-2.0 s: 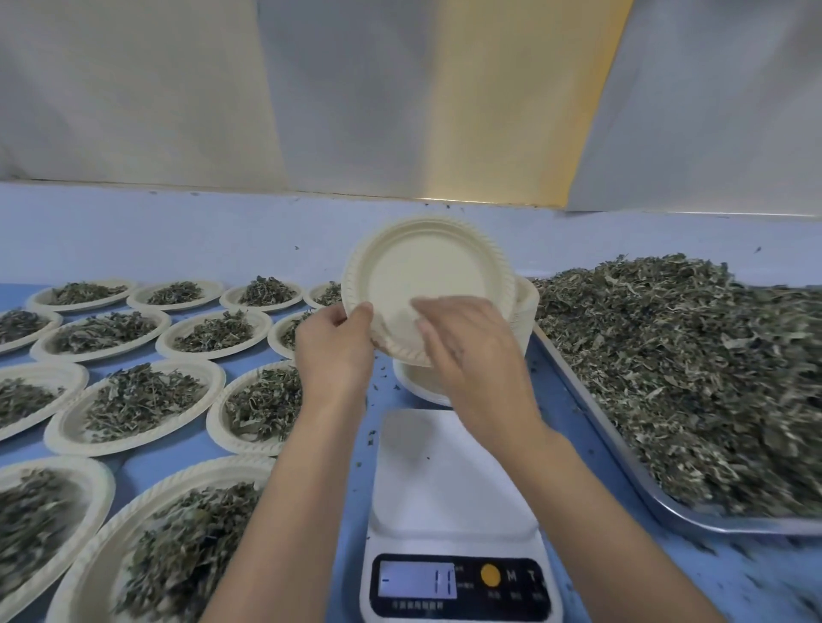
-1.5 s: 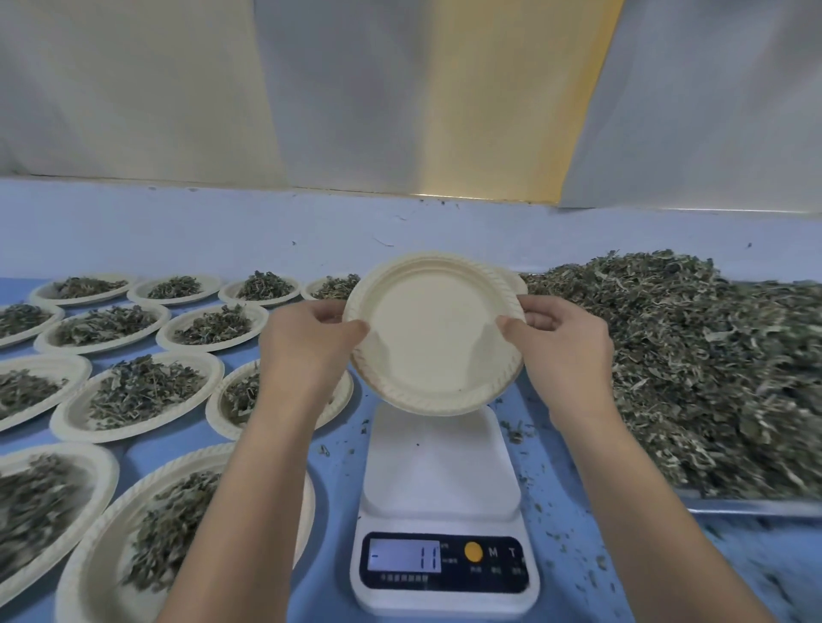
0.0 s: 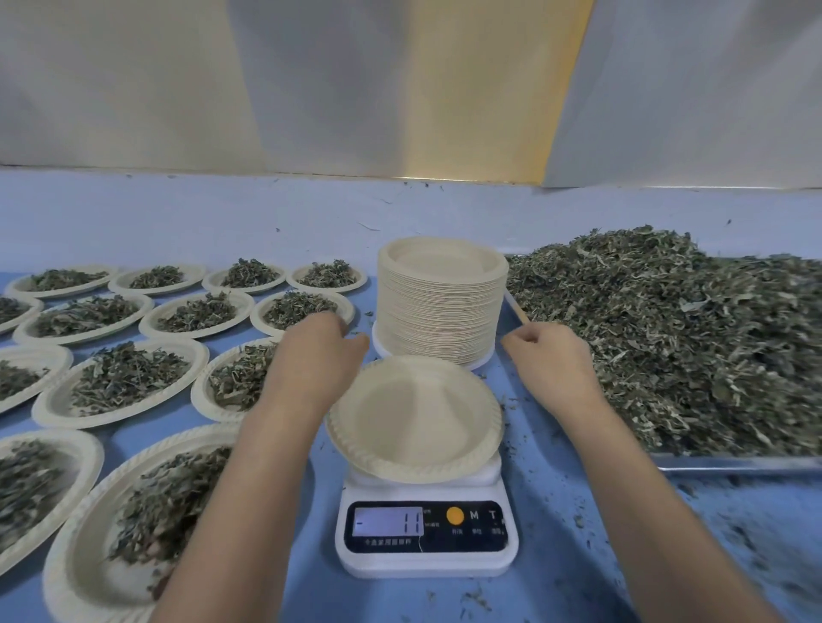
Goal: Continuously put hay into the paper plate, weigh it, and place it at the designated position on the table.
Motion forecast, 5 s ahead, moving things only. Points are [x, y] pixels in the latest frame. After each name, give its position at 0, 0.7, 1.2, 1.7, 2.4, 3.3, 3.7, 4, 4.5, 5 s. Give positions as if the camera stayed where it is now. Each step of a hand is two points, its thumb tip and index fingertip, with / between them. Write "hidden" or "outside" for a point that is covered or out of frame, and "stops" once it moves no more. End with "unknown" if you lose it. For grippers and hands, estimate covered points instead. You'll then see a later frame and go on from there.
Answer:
handful of hay: hidden hidden hidden hidden hidden hidden [617, 341] [604, 312] [422, 331] [396, 325]
left hand: [361, 333]/[353, 341] [557, 290]/[588, 297] [519, 278]/[552, 279] [495, 274]/[528, 269] [496, 282]/[525, 279] [510, 303]/[541, 302] [540, 320]/[560, 320] [518, 322]/[536, 322] [377, 289]/[409, 292] [374, 304]/[391, 311]
right hand: [512, 338]/[516, 354] [612, 418]/[623, 461] [614, 336]/[607, 344] [560, 354]/[563, 335] [559, 363]/[557, 353] [601, 333]/[598, 335] [639, 316]/[615, 312] [611, 278]/[592, 270] [429, 295]/[426, 309] [380, 315]/[380, 322]

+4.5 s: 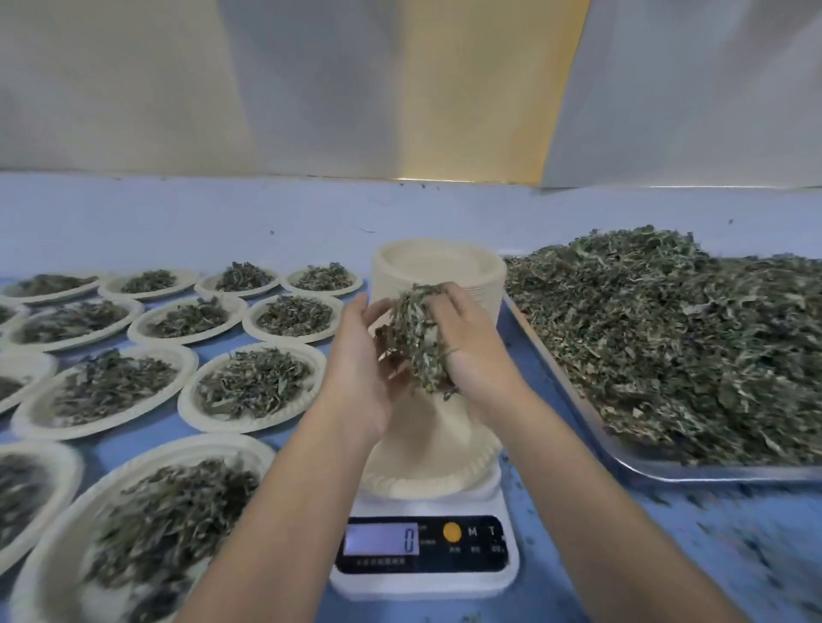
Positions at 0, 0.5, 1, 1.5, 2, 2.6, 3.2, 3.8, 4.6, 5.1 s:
handful of hay: [416, 337] [381, 332] [377, 367] [401, 409] [397, 422] stops
small clump of hay: hidden hidden hidden [338, 340] [332, 336] [335, 335] [343, 334] [366, 321] [364, 332] [367, 323]
left hand: [369, 292]/[403, 296] [367, 308]/[385, 315] [346, 314]/[365, 323] [305, 302]/[326, 309] [297, 299]/[317, 305] [304, 299]/[322, 303] [312, 300]/[337, 305] [342, 293]/[369, 297] stops
right hand: [423, 298]/[420, 313] [373, 319]/[373, 327] [386, 312]/[393, 328] [390, 343]/[409, 368] [364, 377]/[379, 397] [398, 311]/[431, 354] [411, 316]/[395, 331] [372, 341]/[368, 330] [393, 322]/[379, 325] [382, 354]/[375, 339]

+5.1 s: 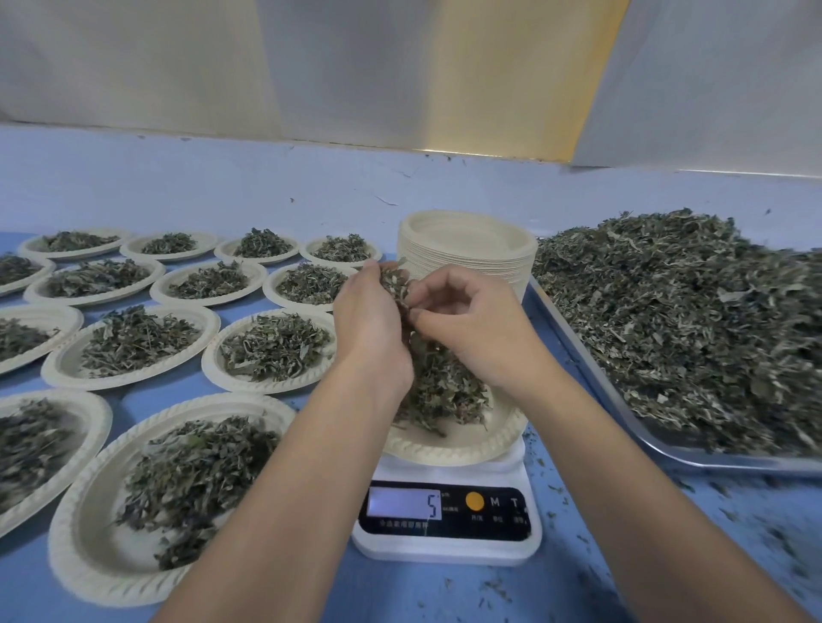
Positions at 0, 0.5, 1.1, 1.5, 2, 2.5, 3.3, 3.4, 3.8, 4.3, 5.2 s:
small clump of hay: [396, 290] [381, 290] [413, 287] [378, 296] [388, 291] [425, 289] [459, 277] [495, 276] [609, 312] hidden hidden
left hand: [372, 263]/[397, 259] [365, 264]/[384, 262] [400, 265]/[423, 265] [357, 276]/[377, 273] [374, 263]/[387, 256] [409, 275]/[430, 271] [463, 254]/[474, 251] [504, 248]/[510, 246] [607, 277]/[614, 264] [647, 282]/[664, 306] [592, 289]/[602, 290]
right hand: [410, 322]/[407, 305] [443, 296]/[430, 304] [412, 313]/[410, 294] [429, 304]/[433, 294] [428, 290]/[424, 289] [409, 301]/[419, 286] [507, 267]/[491, 254] [519, 268]/[506, 260] [629, 302]/[616, 289] [690, 317]/[675, 302] [611, 312]/[607, 284]

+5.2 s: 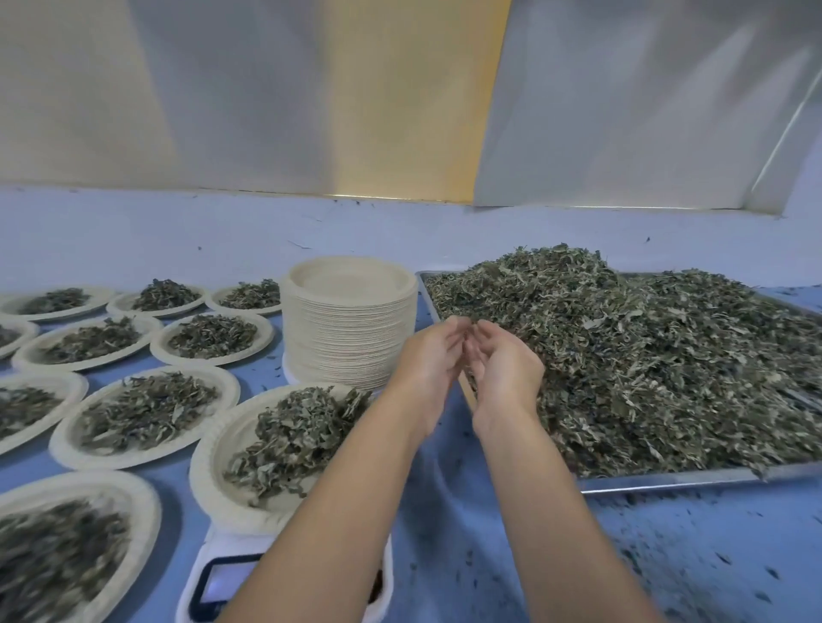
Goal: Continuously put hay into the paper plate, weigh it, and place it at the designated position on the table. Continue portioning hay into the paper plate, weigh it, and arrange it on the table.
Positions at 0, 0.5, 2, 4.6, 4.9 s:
paper plate: [285, 457] [285, 457] [135, 407] hidden outside
handful of hay: [293, 439] [293, 439] [118, 392] hidden outside
left hand: [458, 329]/[474, 327] [290, 314]/[314, 301] [114, 365]/[129, 345] outside outside
right hand: [482, 347]/[476, 321] [390, 352]/[372, 340] [258, 342]/[236, 323] unknown

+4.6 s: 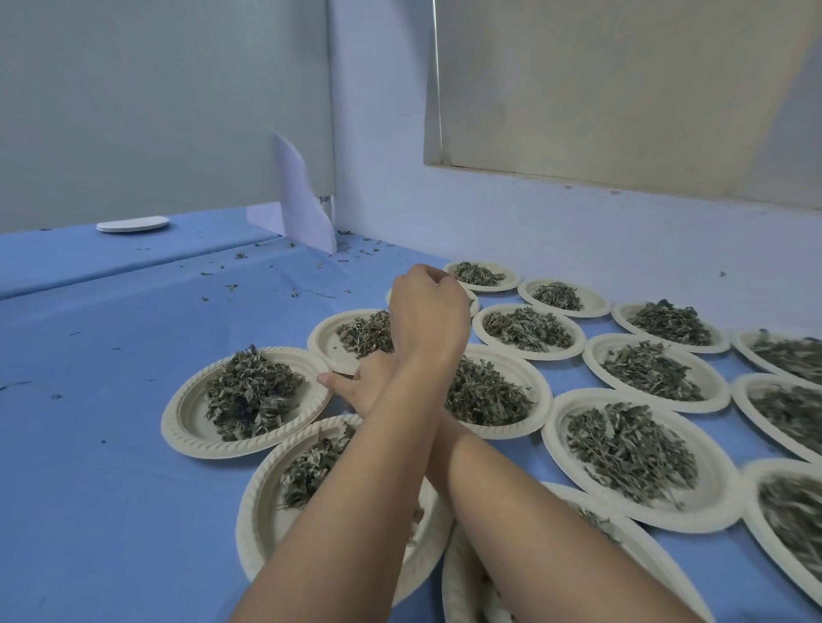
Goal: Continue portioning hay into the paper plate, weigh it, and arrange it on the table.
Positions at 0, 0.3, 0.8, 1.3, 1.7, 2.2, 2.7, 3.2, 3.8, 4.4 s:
left hand: [434, 279]/[447, 271] [466, 286]/[480, 279] [769, 280]/outside outside outside outside outside outside outside outside

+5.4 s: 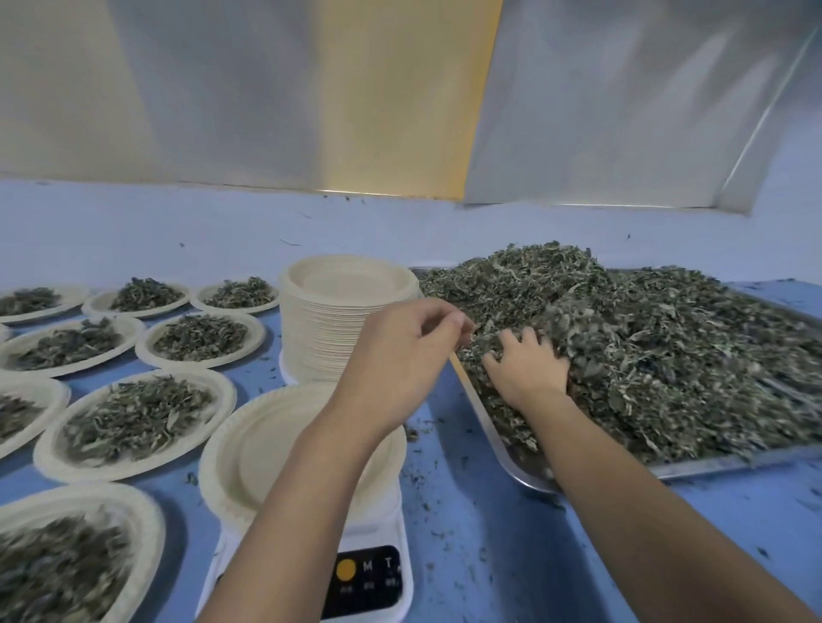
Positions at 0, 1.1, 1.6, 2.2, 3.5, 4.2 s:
handful of hay: hidden hidden hidden [541, 322] [313, 337] [301, 388]
left hand: [459, 312]/[482, 327] [439, 307]/[464, 323] [440, 311]/[462, 327] [468, 327]/[489, 328] [236, 321]/[288, 324] [264, 327]/[289, 330]
right hand: [489, 351]/[502, 342] [494, 338]/[503, 328] [482, 357]/[492, 345] [545, 299]/[549, 297] [325, 307]/[316, 307] [276, 370]/[267, 354]

